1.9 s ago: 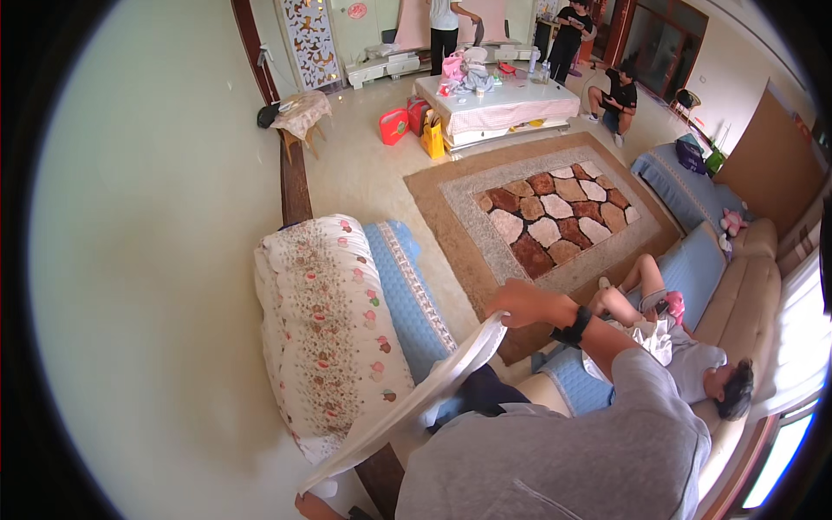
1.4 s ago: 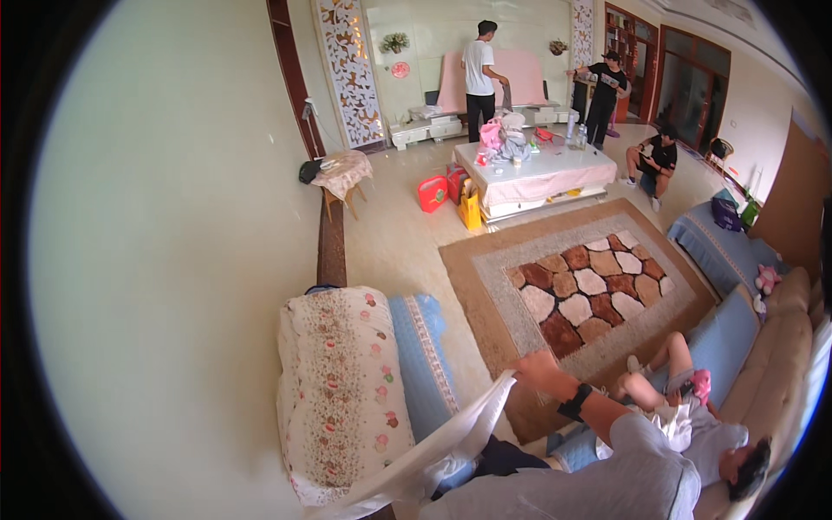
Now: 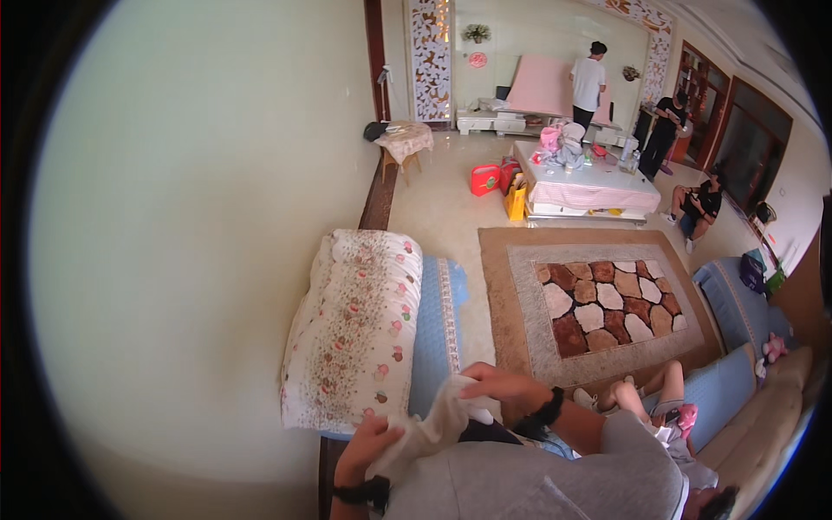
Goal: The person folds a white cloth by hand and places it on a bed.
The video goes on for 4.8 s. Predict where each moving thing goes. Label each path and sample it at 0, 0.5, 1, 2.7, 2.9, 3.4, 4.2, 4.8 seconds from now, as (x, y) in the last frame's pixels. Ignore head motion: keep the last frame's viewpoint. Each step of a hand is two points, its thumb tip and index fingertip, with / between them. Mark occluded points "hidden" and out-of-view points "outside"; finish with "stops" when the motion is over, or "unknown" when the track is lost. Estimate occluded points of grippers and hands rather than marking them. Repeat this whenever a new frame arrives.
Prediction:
white cloth: (430, 426) (425, 424) (411, 429) (379, 413) (383, 426) (366, 425) (359, 419) (369, 434)
left hand: (400, 432)/(406, 427) (418, 401)/(416, 389) (400, 402)/(397, 389) (369, 408)/(363, 398) (368, 416)/(362, 409) (354, 420)/(350, 413) (356, 424)/(350, 409) (356, 424)/(352, 422)
right hand: (458, 384)/(456, 391) (415, 409)/(412, 400) (407, 412)/(396, 398) (387, 423)/(379, 411) (390, 424)/(373, 415) (382, 428)/(365, 416) (366, 410)/(368, 409) (362, 414)/(364, 413)

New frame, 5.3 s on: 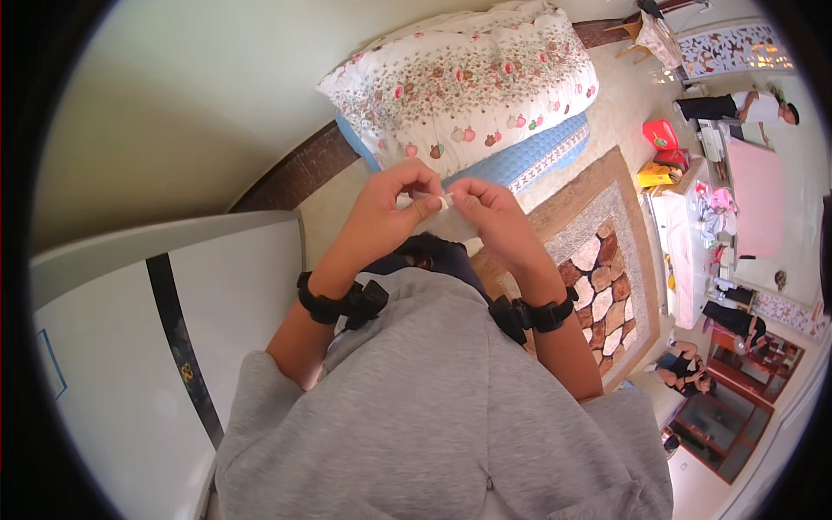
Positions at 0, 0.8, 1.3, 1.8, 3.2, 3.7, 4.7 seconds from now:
white cloth: (446, 218) (437, 199) (434, 198) (437, 200) (423, 182) (384, 172) (283, 184)
left hand: (439, 202)/(433, 195) (436, 176)/(433, 173) (433, 168)/(433, 158) (439, 175)/(443, 165) (420, 143)/(423, 139) (349, 129)/(339, 116) (207, 176)/(178, 153)
right hand: (457, 189)/(446, 198) (454, 166)/(444, 164) (447, 173)/(440, 165) (457, 183)/(452, 173) (445, 181)/(443, 167) (436, 187)/(435, 178) (331, 227)/(332, 164)

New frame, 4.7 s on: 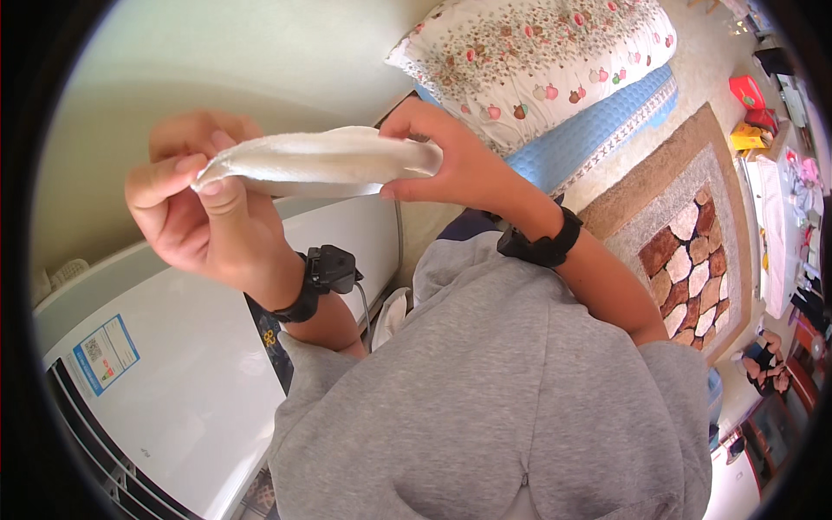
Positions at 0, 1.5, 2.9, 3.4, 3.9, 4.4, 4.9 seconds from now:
white cloth: (318, 162) (408, 116) (463, 109) (471, 86) (421, 111) (458, 115) (522, 110)
left hand: (219, 175)/(194, 161) (280, 86)/(255, 91) outside outside (222, 17)/(235, 21) unknown
right hand: (389, 196)/(383, 134) (461, 134)/(456, 106) (451, 143)/(460, 135) (452, 140)/(454, 122) (459, 150)/(461, 135) (474, 168)/(465, 150) (525, 184)/(530, 176)

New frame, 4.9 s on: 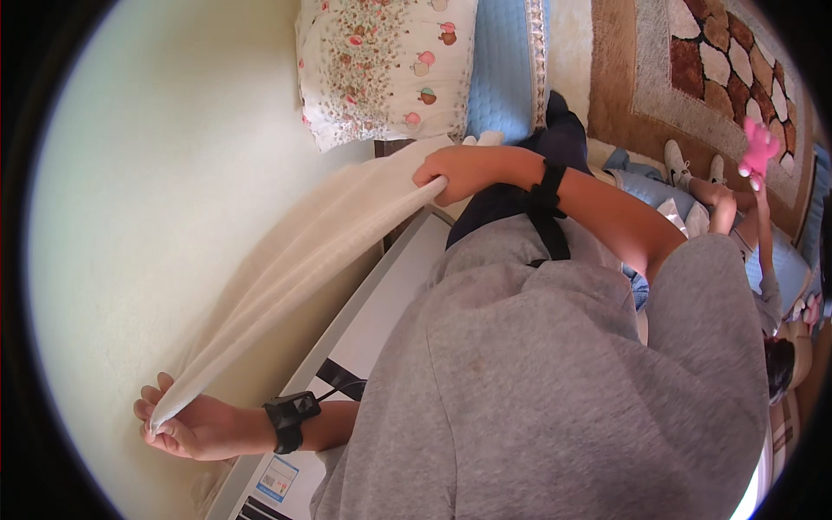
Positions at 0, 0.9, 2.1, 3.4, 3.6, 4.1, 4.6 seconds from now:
white cloth: (312, 247) (343, 256) (333, 246) (351, 218) (337, 222) (347, 182) (379, 100)
left hand: (154, 415)/(155, 418) (191, 369)/(191, 360) (181, 389)/(181, 377) (157, 364)/(154, 360) (149, 361)/(150, 346) (98, 271)/(112, 244) (104, 100)/(115, 90)
right hand: (442, 203)/(439, 192) (473, 196)/(482, 176) (489, 149)/(486, 148) (488, 132)/(489, 128) (485, 145)/(482, 137) (497, 146)/(503, 158) (468, 169)/(472, 172)

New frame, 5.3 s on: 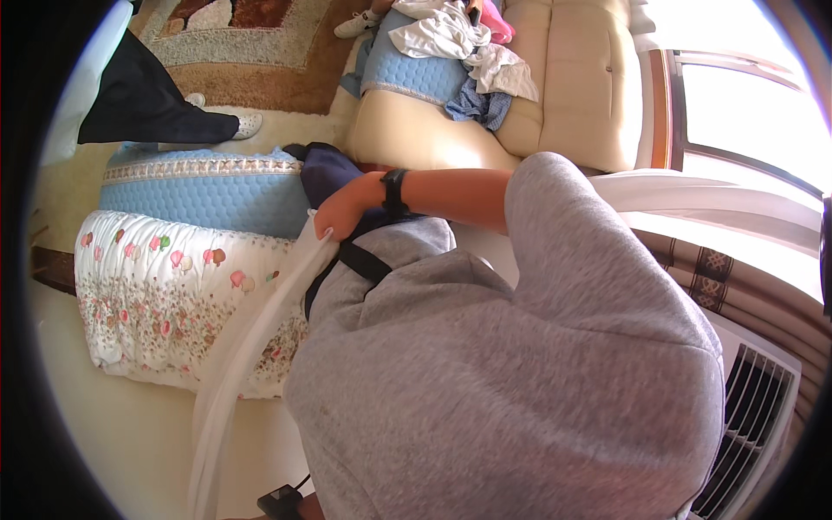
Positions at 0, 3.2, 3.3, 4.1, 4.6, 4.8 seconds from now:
white cloth: (247, 338) (346, 375) (344, 377) (302, 325) (350, 394) (346, 400)
left hand: outside (451, 465)/(444, 456) (455, 465)/(445, 455) (444, 367)/(445, 372) (365, 380)/(335, 392) (363, 388)/(345, 403)
right hand: (337, 238)/(334, 236) (270, 200)/(265, 212) (257, 205)/(253, 221) (208, 357)/(200, 373) (350, 392)/(341, 404) (343, 401)/(335, 407)

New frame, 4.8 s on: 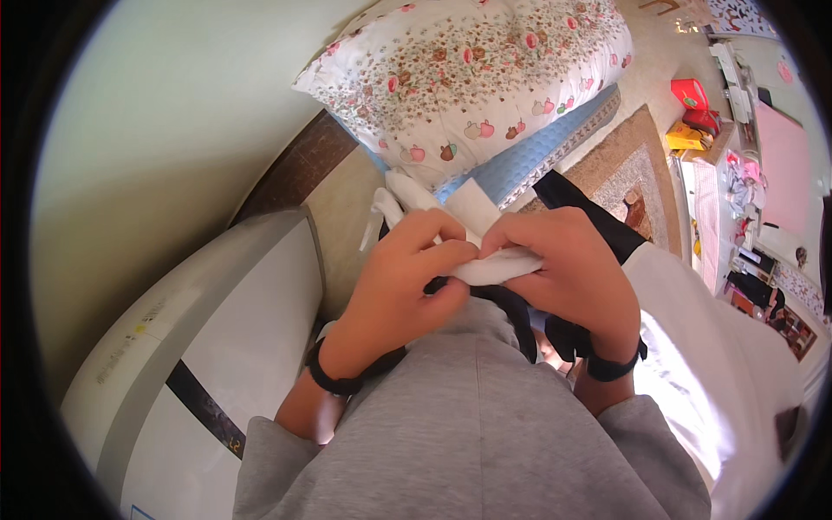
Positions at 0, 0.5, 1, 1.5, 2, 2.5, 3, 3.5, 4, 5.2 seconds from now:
white cloth: (478, 260) (443, 219) (432, 244) (385, 284) (394, 303) (392, 338) (408, 318) (401, 306) (394, 291) (378, 249)
left hand: (459, 278)/(474, 253) (435, 282)/(427, 273) (418, 290)/(415, 276) (419, 302)/(388, 268) (362, 304)/(360, 293) (391, 291)/(389, 280) (394, 283)/(393, 250) (378, 250)/(383, 229) (338, 248)/(349, 249) (372, 248)/(364, 240)
right hand: (495, 268)/(497, 253) (457, 286)/(464, 258) (461, 247)/(458, 231) (412, 294)/(400, 294) (392, 301)/(360, 269) (412, 280)/(375, 276) (393, 224)/(365, 198) (398, 213)/(395, 196) (384, 203)/(386, 199) (388, 251)/(374, 221)

